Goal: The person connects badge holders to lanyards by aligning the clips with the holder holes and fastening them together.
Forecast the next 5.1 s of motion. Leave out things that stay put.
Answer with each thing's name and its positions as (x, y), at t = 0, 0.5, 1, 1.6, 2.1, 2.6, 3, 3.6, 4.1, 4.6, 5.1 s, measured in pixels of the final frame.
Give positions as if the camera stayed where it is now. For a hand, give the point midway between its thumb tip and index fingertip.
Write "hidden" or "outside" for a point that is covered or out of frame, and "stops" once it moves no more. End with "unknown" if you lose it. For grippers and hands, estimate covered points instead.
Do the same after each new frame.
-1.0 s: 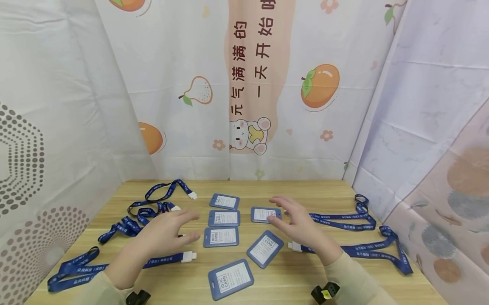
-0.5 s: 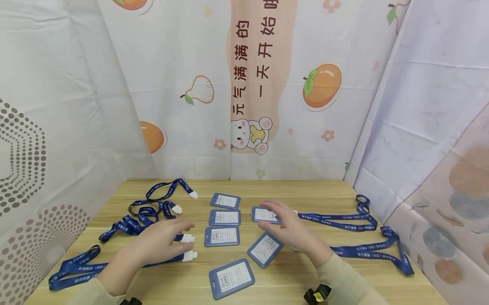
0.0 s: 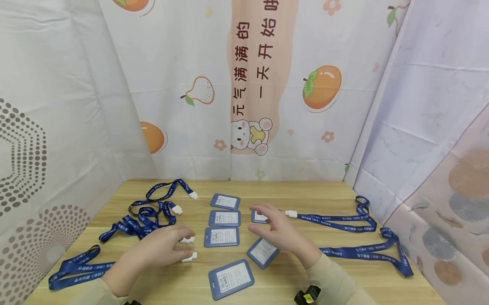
left hand: (198, 246) (195, 254) (193, 260) (192, 262) (193, 262) (189, 265) (184, 269) stops
right hand: (252, 219) (242, 222) (234, 226) (232, 227) (229, 231) (229, 234) (228, 236) (232, 236) (240, 231) (243, 238) (241, 256)

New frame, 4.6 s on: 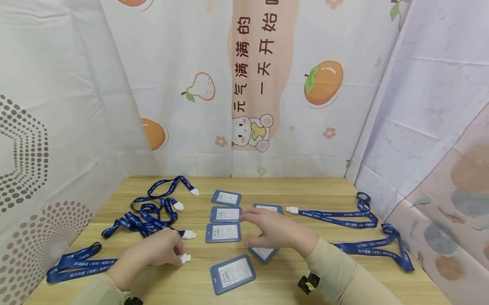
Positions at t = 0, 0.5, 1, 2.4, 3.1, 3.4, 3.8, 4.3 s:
blue badge holder with white card: (233, 274) (233, 274) (233, 274) hidden (232, 266) (230, 263) stops
right hand: (245, 234) (242, 252) (241, 268) unknown

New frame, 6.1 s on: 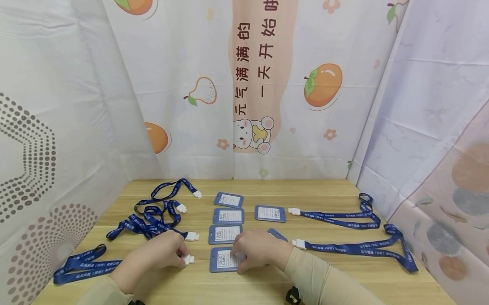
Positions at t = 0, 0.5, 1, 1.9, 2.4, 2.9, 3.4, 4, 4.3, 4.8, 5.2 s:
blue lanyard with white clip: (99, 265) (99, 265) (99, 265) (102, 264) (105, 263) (108, 263) (111, 263) stops
left hand: (189, 266) (189, 265) (189, 266) (192, 267) (194, 267) (197, 267) (200, 267) (202, 267) stops

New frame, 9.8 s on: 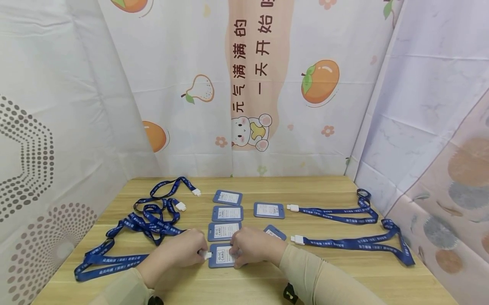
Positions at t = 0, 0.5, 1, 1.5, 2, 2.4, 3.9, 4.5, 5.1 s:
blue lanyard with white clip: (119, 260) (119, 260) (119, 260) (120, 260) (120, 260) (121, 260) (118, 262) (119, 262) (150, 262)
left hand: (206, 263) (206, 262) (206, 262) (208, 262) (208, 262) (208, 263) (208, 266) (209, 261) (210, 238)

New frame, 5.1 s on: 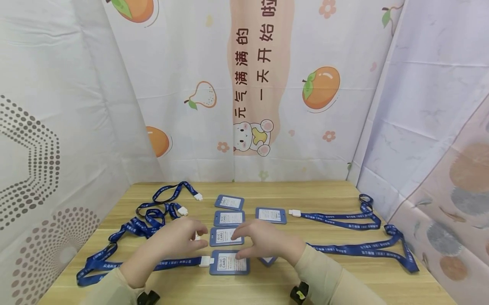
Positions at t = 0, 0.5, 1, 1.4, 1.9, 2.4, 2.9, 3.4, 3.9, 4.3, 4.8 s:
left hand: (212, 242) (212, 229) (211, 219) (208, 215) (204, 216) (203, 220) (201, 228) (199, 236) (197, 239) (197, 242) (195, 245)
right hand: (236, 252) (240, 237) (239, 222) (234, 217) (231, 214) (226, 218) (223, 223) (222, 229) (221, 232) (220, 234) (218, 236)

